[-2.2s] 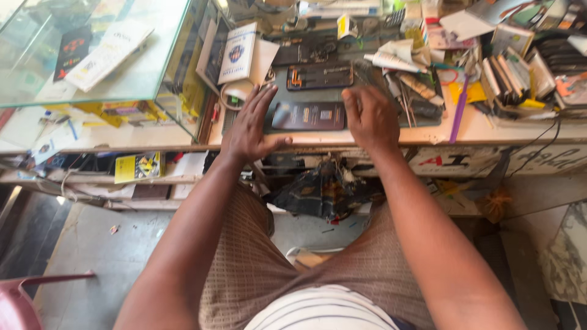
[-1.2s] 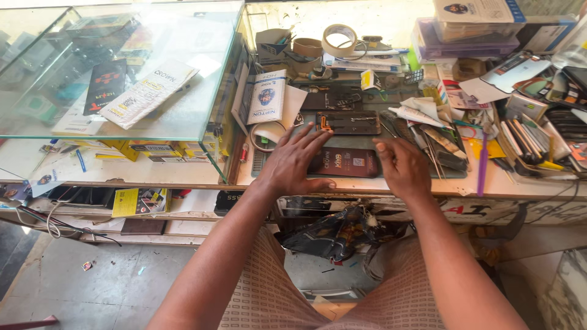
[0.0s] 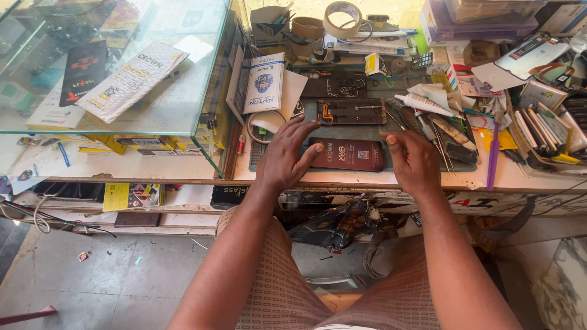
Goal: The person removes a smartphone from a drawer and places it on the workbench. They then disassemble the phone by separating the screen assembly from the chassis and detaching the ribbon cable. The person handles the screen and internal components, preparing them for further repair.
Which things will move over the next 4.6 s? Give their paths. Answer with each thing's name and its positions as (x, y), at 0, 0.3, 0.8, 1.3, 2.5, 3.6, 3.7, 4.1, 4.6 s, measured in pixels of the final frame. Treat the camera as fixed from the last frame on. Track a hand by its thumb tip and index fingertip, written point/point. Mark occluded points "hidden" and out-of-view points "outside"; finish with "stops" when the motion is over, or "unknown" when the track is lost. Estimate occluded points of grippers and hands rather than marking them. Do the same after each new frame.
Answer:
white and blue Nipton box: (264, 83) (264, 83) (264, 83) (259, 47) (250, 49) (266, 57) (264, 49) (248, 28) (253, 49)
plain white card: (291, 93) (291, 93) (291, 93) (291, 93) (291, 93) (281, 74) hidden hidden hidden
left hand: (323, 145)/(316, 123) (320, 144)/(315, 126) (313, 129)/(305, 122) (255, 77)/(256, 71) (253, 84)/(247, 77) (277, 96)/(268, 91) (264, 81)/(258, 77) (240, 44)/(241, 24) (246, 66)/(242, 67)

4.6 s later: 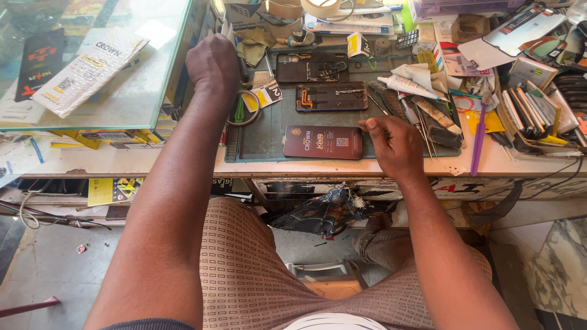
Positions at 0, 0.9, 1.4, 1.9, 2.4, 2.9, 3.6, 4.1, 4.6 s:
white and blue Nipton box: (226, 31) (216, 48) (216, 47) (217, 42) (220, 29) (216, 28) (220, 41) (224, 53) hidden
white Crown bubble-wrap packet: (91, 72) (91, 72) (91, 72) (91, 72) (91, 72) (91, 72) (91, 72) (176, 42) (248, 17)
left hand: (220, 50)/(216, 51) (235, 69)/(235, 73) (238, 79)/(235, 77) (237, 73)/(227, 71) (246, 69)/(230, 52) (246, 56)/(232, 50) (234, 38)/(226, 35) unknown
right hand: (367, 120)/(364, 125) (358, 124)/(363, 124) stops

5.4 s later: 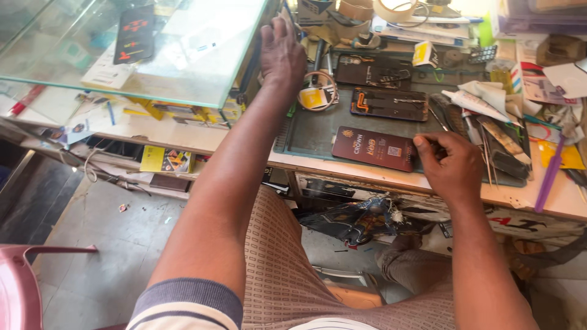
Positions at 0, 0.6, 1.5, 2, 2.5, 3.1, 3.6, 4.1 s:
white Crown bubble-wrap packet: (286, 18) (287, 24) (283, 62) stops
left hand: (290, 59)/(287, 46) (300, 60)/(302, 36) (343, 111)/(342, 96) (340, 134)/(337, 114) (347, 167)/(343, 109) (347, 167)/(344, 114) (344, 165)/(344, 114) (342, 164)/(344, 113)
right hand: (416, 139)/(421, 138) (417, 140)/(423, 141) (417, 139)/(424, 138) (414, 138)/(420, 136) (394, 157)/(411, 130) (405, 163)/(394, 151) (404, 152)/(402, 133) (433, 135)/(415, 128)

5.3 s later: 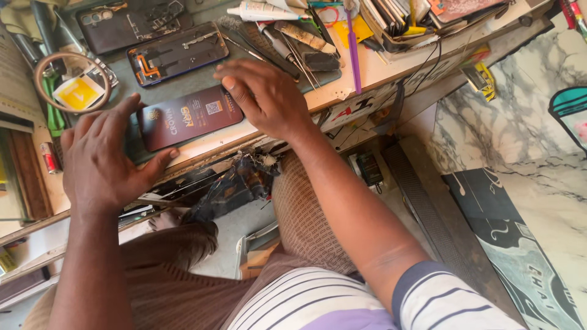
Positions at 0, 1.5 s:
left hand: (175, 153)/(133, 99) (185, 145)/(136, 85)
right hand: (228, 81)/(220, 72) (294, 95)/(284, 92)

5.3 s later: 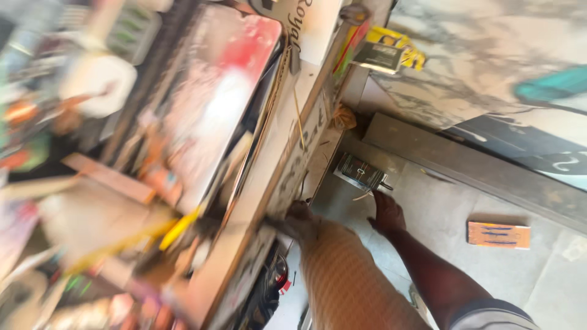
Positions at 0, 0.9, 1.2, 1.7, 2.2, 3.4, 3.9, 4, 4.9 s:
left hand: (220, 311)/(173, 286) outside outside outside outside outside outside outside outside
right hand: (368, 219)/(375, 188) (319, 238)/(311, 225) (257, 239)/(258, 231) outside outside outside outside outside outside

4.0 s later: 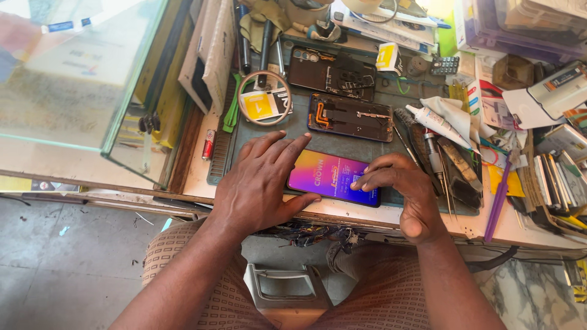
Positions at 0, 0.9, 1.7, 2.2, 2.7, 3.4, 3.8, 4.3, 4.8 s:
right hand: (418, 233)/(368, 190) (398, 203)/(363, 173) (435, 206)/(378, 181) (449, 186)/(389, 168) (439, 192)/(381, 173) (447, 186)/(388, 168) (441, 197)/(383, 178) (449, 204)/(383, 179) (446, 205)/(405, 161)

